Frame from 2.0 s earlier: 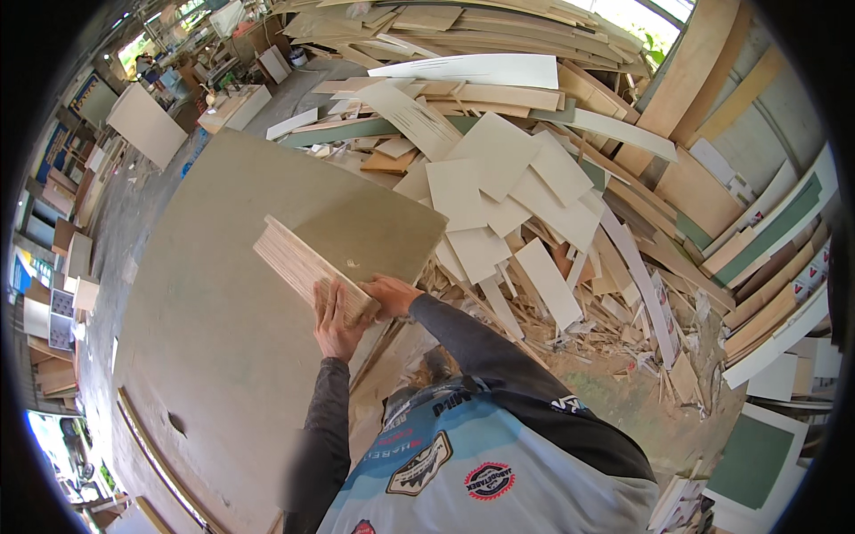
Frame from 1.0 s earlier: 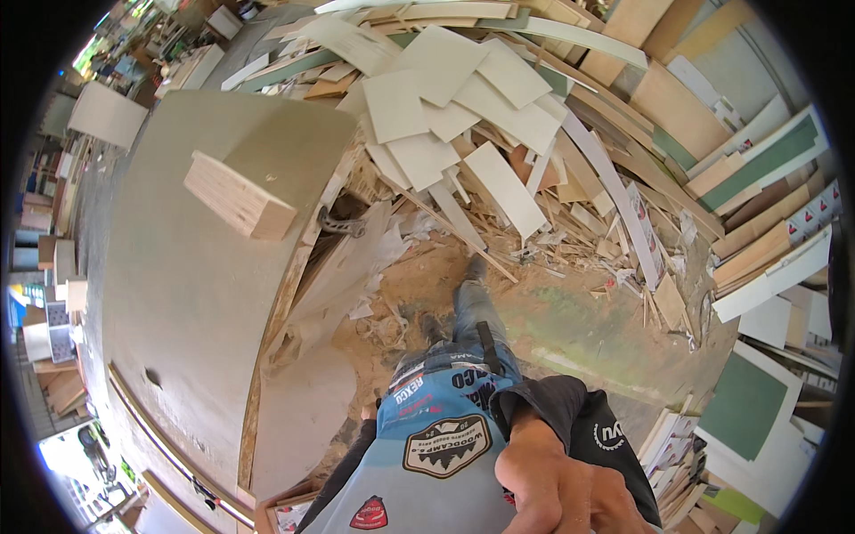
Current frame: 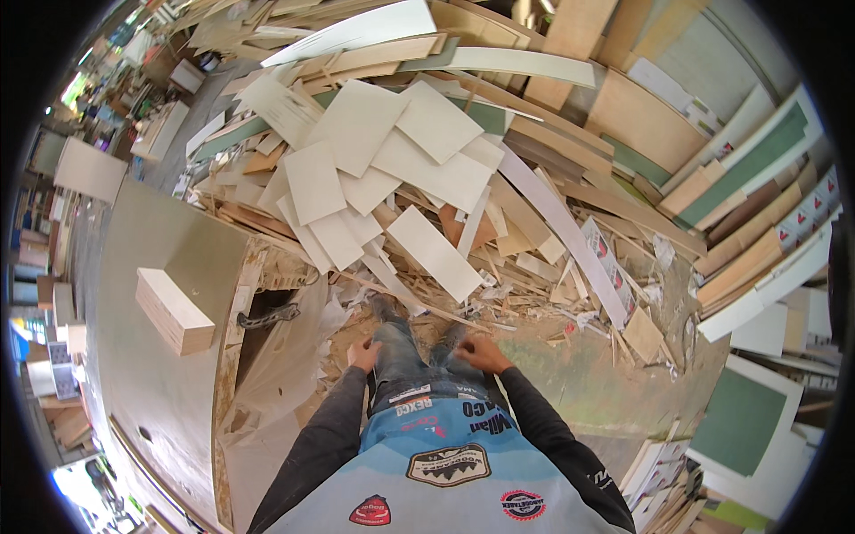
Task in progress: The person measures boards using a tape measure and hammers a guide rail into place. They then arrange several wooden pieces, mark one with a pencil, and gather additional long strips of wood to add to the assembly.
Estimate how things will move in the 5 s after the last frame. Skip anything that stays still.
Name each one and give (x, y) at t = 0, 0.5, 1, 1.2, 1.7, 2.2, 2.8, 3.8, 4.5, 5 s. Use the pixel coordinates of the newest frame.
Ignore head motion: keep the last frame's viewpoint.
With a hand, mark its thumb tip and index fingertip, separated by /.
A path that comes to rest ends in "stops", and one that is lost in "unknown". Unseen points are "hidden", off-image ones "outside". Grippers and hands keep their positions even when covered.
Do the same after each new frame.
narrow white rectangular panel: (434, 252) (434, 252) (434, 252) (427, 249) (430, 272) (427, 243) (405, 276) stops
white rectangular offcut sheet: (337, 239) (337, 239) (337, 239) (337, 239) (337, 239) (337, 239) (321, 246) (324, 216) stops
left hand: (379, 343)/(373, 337) (373, 365)/(363, 363) (367, 364)/(343, 353) (366, 364)/(342, 354) (375, 366)/(353, 357) (380, 363)/(357, 357) (378, 361)/(356, 358) (386, 363)/(363, 359) (362, 337)/(349, 337) (374, 343)/(353, 349)
right hand: (456, 352)/(460, 350) (462, 340)/(469, 339) (436, 259)/(448, 240) (433, 256)/(450, 233) (436, 269)/(442, 260) (411, 229)/(418, 227) (351, 269)/(370, 257) (341, 266)/(344, 267) (229, 230)/(235, 226) (261, 238)/(259, 240)

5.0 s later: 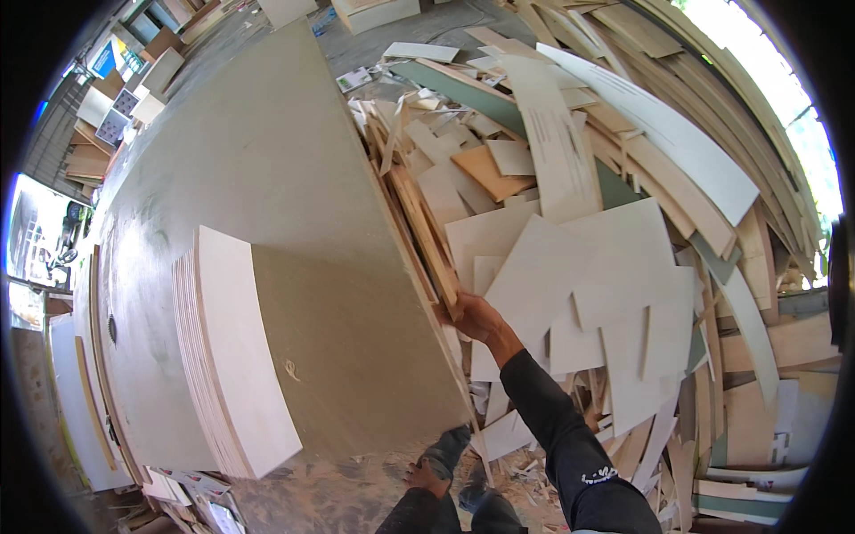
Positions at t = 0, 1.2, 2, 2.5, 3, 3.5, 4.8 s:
long wooden strip: (422, 234) (368, 220) (340, 161) (348, 153) (344, 158) (346, 210) (138, 495)
long thin white strip: hidden hidden (412, 127) (419, 127) (436, 89) (487, 123) (128, 495)
left hand: (449, 480)/(421, 459) (418, 339)/(373, 292) (387, 290)/(350, 254) (394, 287)/(356, 251) (387, 268)/(357, 232) (395, 310)/(363, 262) (190, 533)/(166, 517)
right hand: (446, 301)/(442, 300) (416, 460)/(439, 425) (425, 169)/(431, 165) (435, 178)/(434, 178) (466, 124)/(464, 132) (536, 482)/(529, 473) outside

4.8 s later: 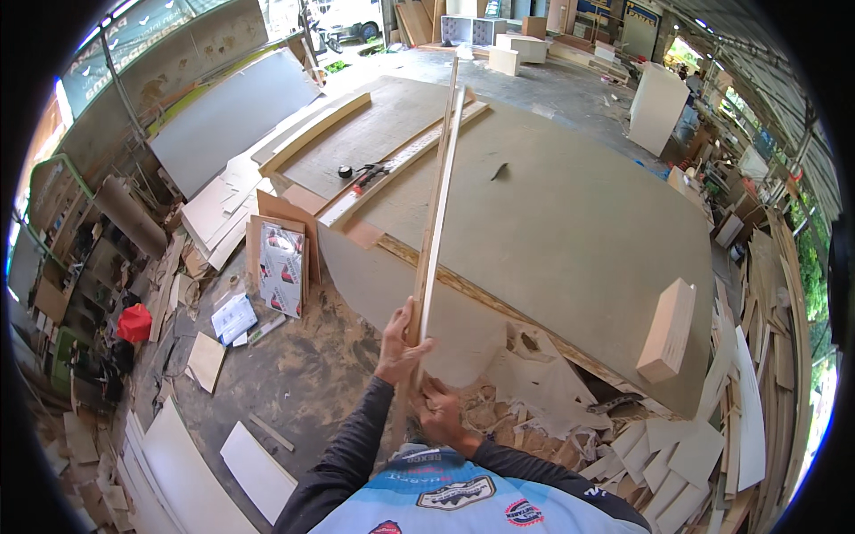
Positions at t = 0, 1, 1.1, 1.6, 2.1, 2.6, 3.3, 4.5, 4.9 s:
long wooden strip: (427, 254) (360, 155) (353, 157) (281, 220) (222, 278) (199, 290) (272, 183) (424, 158) (416, 158)
long thin white strip: (437, 240) (481, 195) (483, 201) (473, 241) (511, 252) (434, 356) (449, 282) (489, 192) (464, 185)
left hand: (433, 339)/(412, 298) (341, 254)/(336, 232) (335, 256)/(330, 234) (296, 298)/(283, 281) (261, 361)/(243, 349) (250, 378)/(230, 368) (284, 284)/(269, 264) (361, 240)/(367, 225) (354, 236)/(358, 227)
right hand: (419, 392)/(418, 379) (483, 229)/(486, 217) (488, 234)/(491, 221) (494, 265)/(487, 253) (523, 281)/(519, 265) (487, 362)/(469, 355) (516, 314)/(505, 299) (481, 210)/(488, 208) (455, 192)/(462, 192)

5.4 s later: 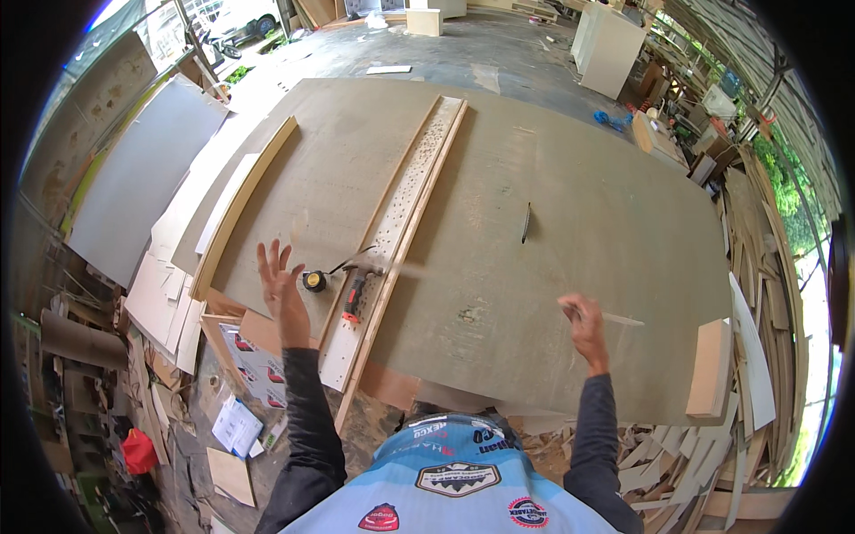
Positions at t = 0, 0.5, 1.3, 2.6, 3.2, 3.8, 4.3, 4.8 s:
long thin white strip: (494, 290) (510, 387) (496, 377) (499, 380) (469, 346) (536, 230) (448, 270) (428, 257)
left hand: (289, 276)/(270, 244) (357, 426)/(363, 394) (362, 483)/(362, 489) (360, 488)/(367, 487) (365, 511)/(376, 510) (381, 441)/(389, 446) (417, 380)/(407, 366) (395, 364)/(390, 356)
right hand: (565, 311)/(562, 303) (587, 359)/(585, 355) (532, 355)/(536, 339) (525, 362)/(531, 348) (525, 325)/(534, 314) (520, 268)/(520, 258) (432, 280)/(429, 284) (400, 324)/(403, 323)

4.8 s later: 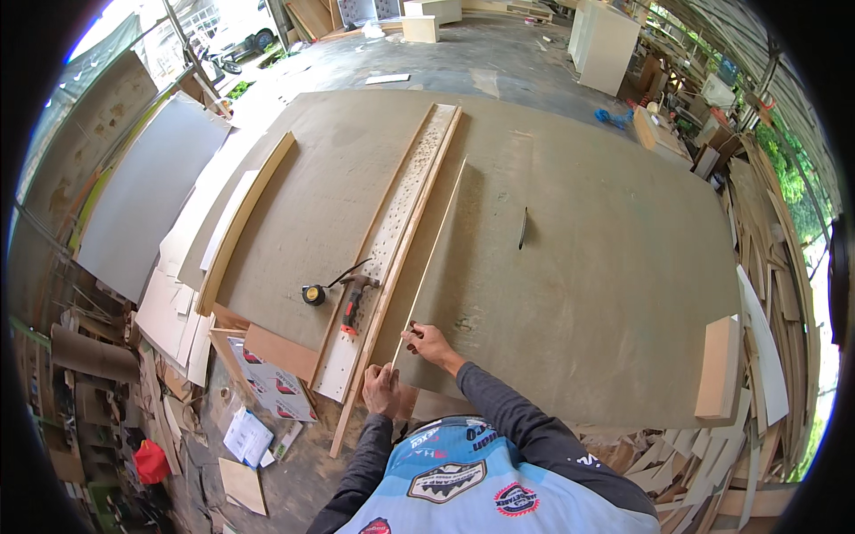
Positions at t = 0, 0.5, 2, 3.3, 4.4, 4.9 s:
stack of plywood boards: (717, 367) (717, 367) (717, 367) (717, 367) (695, 372) (690, 374)
wide cream plywood board: hidden hidden hidden (733, 366) (715, 361) (710, 363)
long wooden strip: (398, 264) (403, 247) (397, 246) hidden hidden hidden
long thin white strip: (427, 267) (415, 253) (402, 251) hidden hidden hidden
left hand: (396, 373)/(392, 366) (359, 385)/(348, 373) (346, 422)/(329, 414) (382, 340)/(364, 316) (594, 378)/(596, 358) (674, 378)/(691, 354)
right hand: (401, 334)/(405, 333) (390, 297)/(400, 302) (394, 291)/(408, 269) (677, 404)/(688, 402) (683, 405)/(706, 392) (700, 401)/(692, 407)

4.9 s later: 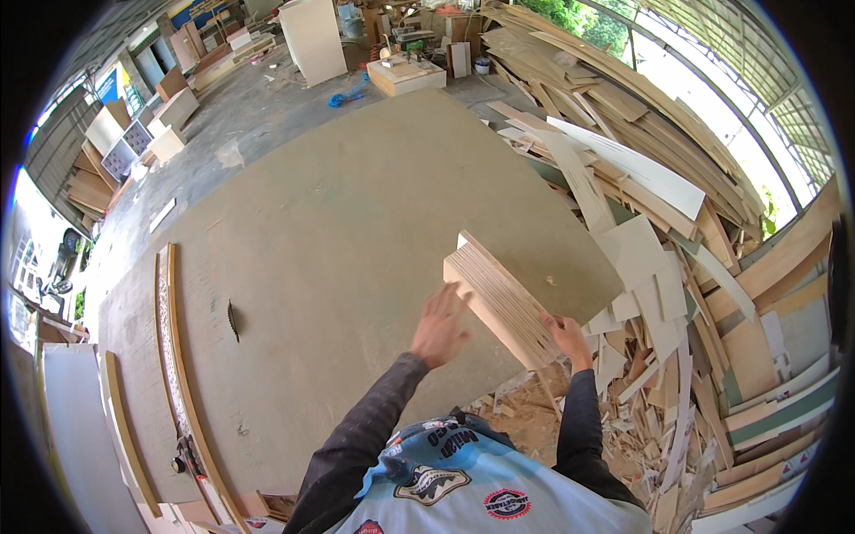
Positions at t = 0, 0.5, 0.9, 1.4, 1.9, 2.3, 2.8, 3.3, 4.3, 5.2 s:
stack of plywood boards: (500, 303) (498, 304) (498, 305) (498, 304) (497, 305) (497, 305) (496, 304) (496, 303) (474, 329) (461, 346)
wide cream plywood board: (510, 278) (510, 278) (510, 278) (510, 278) (509, 279) (509, 279) (509, 279) (508, 278) (496, 292) (474, 292)
left hand: (469, 332)/(469, 293) (511, 350)/(528, 304) (503, 338)/(529, 305) stops
right hand: (542, 316)/(547, 320) (542, 318)/(544, 325) (543, 318)/(545, 326) (543, 318)/(545, 325) (543, 318)/(545, 326) (542, 318)/(545, 326) (540, 318)/(544, 325) (531, 326)/(540, 324) (522, 345)/(535, 322) (505, 357)/(528, 314)

